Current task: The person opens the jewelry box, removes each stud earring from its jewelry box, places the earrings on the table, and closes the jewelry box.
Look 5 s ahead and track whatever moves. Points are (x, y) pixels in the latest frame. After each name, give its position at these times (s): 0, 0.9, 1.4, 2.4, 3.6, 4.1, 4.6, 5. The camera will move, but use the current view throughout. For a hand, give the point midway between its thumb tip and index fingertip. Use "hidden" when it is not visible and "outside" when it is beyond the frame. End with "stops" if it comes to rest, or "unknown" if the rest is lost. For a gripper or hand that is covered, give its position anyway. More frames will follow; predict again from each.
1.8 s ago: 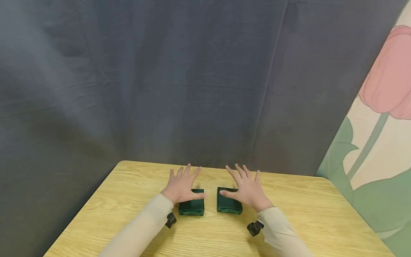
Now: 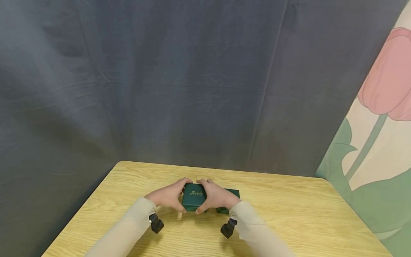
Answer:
green jewelry box base with black insert: (193, 204) (212, 199) (209, 216) (206, 236) stops
green jewelry box lid with gold lettering: (194, 195) (213, 189) (210, 207) (207, 227) stops
left hand: (195, 196) (212, 193) (206, 211) (205, 229) stops
right hand: (200, 195) (217, 189) (214, 208) (211, 230) (210, 229) (202, 238) (202, 237) (202, 234)

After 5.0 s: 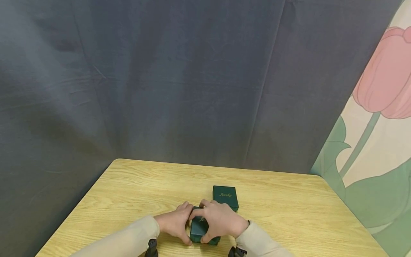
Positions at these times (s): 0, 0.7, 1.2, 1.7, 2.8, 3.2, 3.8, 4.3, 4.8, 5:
green jewelry box lid with gold lettering: (204, 223) (243, 167) (250, 192) stops
right hand: (199, 231) (241, 166) (249, 189) (245, 177) (211, 220) stops

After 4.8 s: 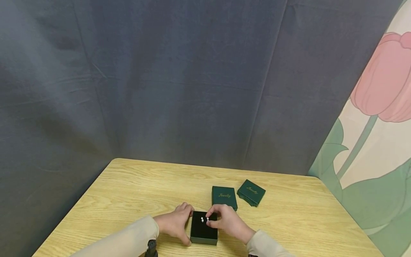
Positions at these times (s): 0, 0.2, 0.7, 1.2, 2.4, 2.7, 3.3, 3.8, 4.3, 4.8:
pearl stud earring: (207, 219) (208, 219) (208, 218) (210, 214) (228, 230) stops
right hand: (210, 222) (210, 222) (210, 220) (214, 215) (232, 232) (233, 233) (232, 232) (226, 218) (208, 210) (205, 221)

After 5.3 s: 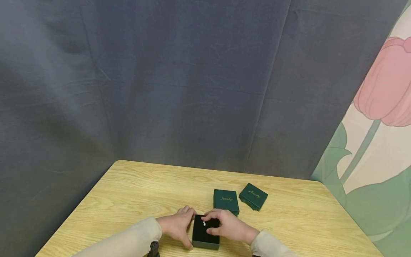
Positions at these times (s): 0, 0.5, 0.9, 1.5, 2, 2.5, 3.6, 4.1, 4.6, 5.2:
pearl stud earring: (204, 223) (204, 224) (204, 223) (205, 223) (207, 219) (227, 213) (235, 234) stops
right hand: (207, 225) (208, 226) (207, 225) (208, 225) (209, 221) (230, 214) (239, 235) (243, 213) (254, 189) (251, 188)

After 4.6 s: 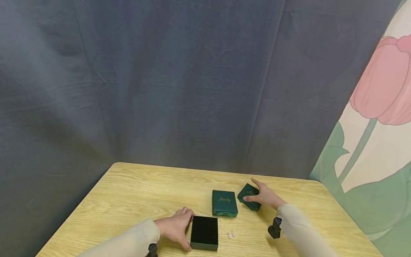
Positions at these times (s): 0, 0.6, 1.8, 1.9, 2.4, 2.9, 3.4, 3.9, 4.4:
green jewelry box base with black insert: (204, 233) (204, 233) (204, 233) (204, 233) (204, 240) stops
green jewelry box lid with gold lettering: (251, 196) (249, 192) (206, 226) (206, 227) (204, 229) stops
right hand: (252, 189) (250, 188) (202, 226) (202, 227) (200, 230) (200, 231) (199, 232) (199, 232) (204, 232)

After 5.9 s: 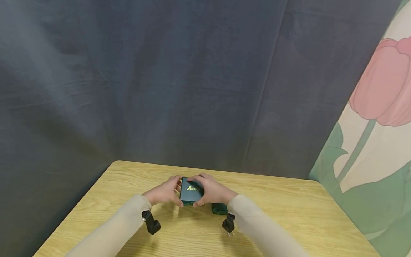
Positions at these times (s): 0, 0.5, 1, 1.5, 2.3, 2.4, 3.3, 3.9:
green jewelry box with gold lettering: (221, 207) (221, 207) (221, 207) (221, 207) (224, 203) (224, 203) (218, 189) (204, 222)
left hand: (189, 191) (187, 196) (187, 199) (195, 183) (225, 202) (225, 203) (220, 192) (207, 223)
right hand: (194, 193) (192, 198) (192, 198) (211, 183) (229, 199) (228, 200) (222, 189) (209, 220)

